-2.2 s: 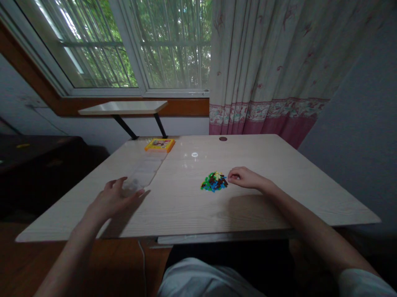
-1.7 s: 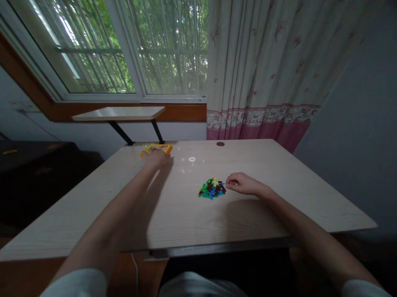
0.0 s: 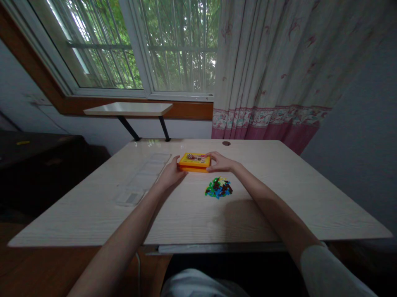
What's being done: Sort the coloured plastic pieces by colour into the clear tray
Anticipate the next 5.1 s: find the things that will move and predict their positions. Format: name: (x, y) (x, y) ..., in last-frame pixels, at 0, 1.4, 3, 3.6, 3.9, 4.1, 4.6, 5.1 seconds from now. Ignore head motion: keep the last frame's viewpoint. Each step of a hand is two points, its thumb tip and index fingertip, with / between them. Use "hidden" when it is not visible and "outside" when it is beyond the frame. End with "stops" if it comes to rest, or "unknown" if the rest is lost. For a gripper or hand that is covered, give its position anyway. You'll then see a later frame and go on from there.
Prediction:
clear plastic hinged box: (159, 158) (159, 158) (159, 158) (217, 166) (220, 164) (221, 164) (217, 169) (212, 170)
left hand: (187, 172)/(180, 156) (175, 169)/(176, 167) (172, 157)/(155, 152) (217, 169)/(209, 155) (213, 166)/(208, 155) (218, 174)/(215, 159) (219, 174)/(208, 161) (219, 177)/(209, 163)
right hand: (207, 171)/(205, 157) (204, 154)/(207, 157) (224, 158)/(224, 161) (219, 179)/(222, 156) (222, 174)/(227, 157) (224, 172)/(229, 158) (221, 176)/(217, 164) (220, 177)/(213, 166)

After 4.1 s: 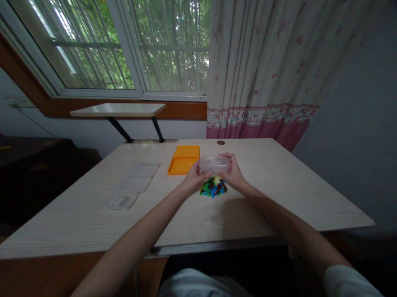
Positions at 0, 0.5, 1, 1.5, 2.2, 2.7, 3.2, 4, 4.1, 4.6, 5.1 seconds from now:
clear plastic hinged box: (214, 163) (210, 169) (205, 170) (215, 173) (211, 165) (214, 164) (206, 163) stops
left hand: (211, 173)/(208, 158) (213, 173)/(202, 161) (213, 176)/(202, 163) (214, 183)/(210, 166) (207, 169)/(200, 156) (197, 174)/(198, 166) (195, 172)/(197, 170) (183, 164)/(182, 160) (173, 162)/(164, 158) (166, 167)/(150, 163) (159, 168)/(143, 163)
right hand: (217, 171)/(223, 157) (215, 176)/(210, 164) (214, 177)/(206, 166) (228, 155)/(224, 158) (219, 171)/(223, 151) (222, 171)/(227, 152) (212, 173)/(216, 153) (213, 169)/(218, 153) (214, 168)/(220, 153) (218, 167)/(223, 154) (218, 167)/(222, 154)

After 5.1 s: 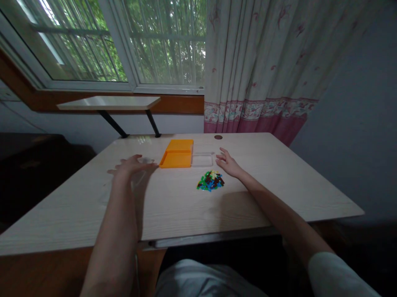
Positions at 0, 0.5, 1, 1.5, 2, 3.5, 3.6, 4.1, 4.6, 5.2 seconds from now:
clear plastic hinged box: (143, 164) (153, 144) (217, 158) (213, 156) (210, 160) (214, 162) (217, 163) (215, 157) (222, 155) (220, 156)
left hand: (156, 163)/(139, 158) (166, 146)/(151, 138) (219, 156)/(212, 151) (210, 162)/(203, 148) (215, 164)/(203, 155) (216, 168)/(208, 153) (216, 169)/(210, 152) (209, 159)/(201, 149) (199, 164)/(199, 154) (190, 166)/(190, 166)
right hand: (216, 161)/(220, 149) (218, 158)/(218, 148) (213, 171)/(220, 147) (220, 165)/(224, 150) (220, 167)/(214, 156) (228, 157)/(222, 157) (235, 152)/(227, 155) (227, 157)/(227, 145) (230, 160)/(234, 142) (227, 165)/(229, 148)

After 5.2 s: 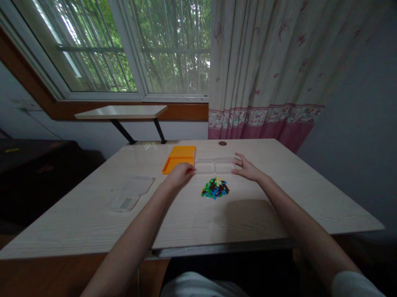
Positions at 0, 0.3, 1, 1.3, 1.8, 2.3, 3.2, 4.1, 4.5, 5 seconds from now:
orange plastic hinged case: (179, 158) (172, 159) stops
clear plastic hinged box: (205, 163) (196, 163) stops
clear plastic hinged box: (225, 163) (216, 163) stops
clear plastic hinged box: (139, 185) (139, 185) (139, 185) (140, 181) (169, 161) (217, 166) (212, 173) (221, 173) (220, 171) (245, 163)
left hand: (194, 172)/(195, 172) (186, 171)/(187, 172) (182, 168)/(183, 159) (154, 184)/(139, 169) (175, 167)/(167, 151) (215, 175)/(207, 157) (218, 179)/(207, 165) (212, 179)/(211, 160) (215, 181)/(207, 162) (219, 181)/(217, 176)
right hand: (232, 171)/(234, 154) (223, 171)/(227, 153) (223, 170)/(228, 153) (230, 166)/(235, 151) (231, 165)/(234, 149) (223, 174)/(227, 158) (220, 179)/(214, 172) (238, 155)/(232, 157) (231, 162)/(228, 160) (252, 153)/(251, 154)

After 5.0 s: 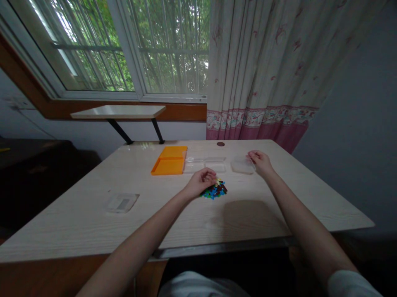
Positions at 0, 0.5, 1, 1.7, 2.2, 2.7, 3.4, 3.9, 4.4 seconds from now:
clear plastic hinged box: (243, 163) (239, 164) (235, 164) stops
clear plastic box with label: (123, 202) (123, 202) (123, 202) (123, 202) (129, 199) (210, 171) (210, 175) (221, 176) (255, 161)
left hand: (217, 181)/(215, 176) (205, 173)/(208, 170) (204, 171)/(207, 170) (193, 171)/(194, 167) (121, 206)/(130, 190) (212, 178)/(210, 163) (215, 181)/(210, 165) (214, 189)/(212, 171) (208, 177)/(208, 172)
right hand: (249, 153)/(249, 154) (243, 168)/(248, 153) (239, 171)/(246, 152) (241, 166)/(247, 151) (256, 150)/(258, 144) (219, 178)/(212, 166) (220, 176)/(215, 169) (229, 163)/(225, 163) (256, 151)/(254, 151)

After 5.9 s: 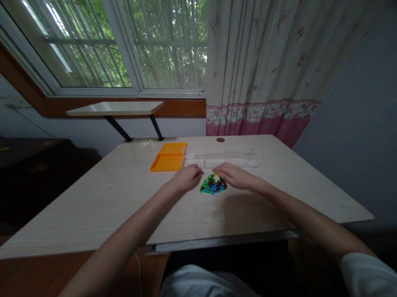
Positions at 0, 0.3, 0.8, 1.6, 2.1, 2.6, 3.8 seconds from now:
small green plastic piece: hidden hidden hidden (205, 183) (212, 169) (215, 177) (216, 174)
left hand: (200, 176)/(205, 176) (198, 182)/(203, 179) (199, 192)/(206, 184) (201, 187)/(204, 185) (214, 171)/(214, 167) (216, 178)/(216, 178) (214, 176)/(214, 174)
right hand: (219, 175)/(212, 172) (214, 188)/(209, 174) (209, 191)/(204, 179) (213, 188)/(205, 180) (219, 173)/(217, 173) (217, 178)/(216, 176) (219, 177)/(217, 174)

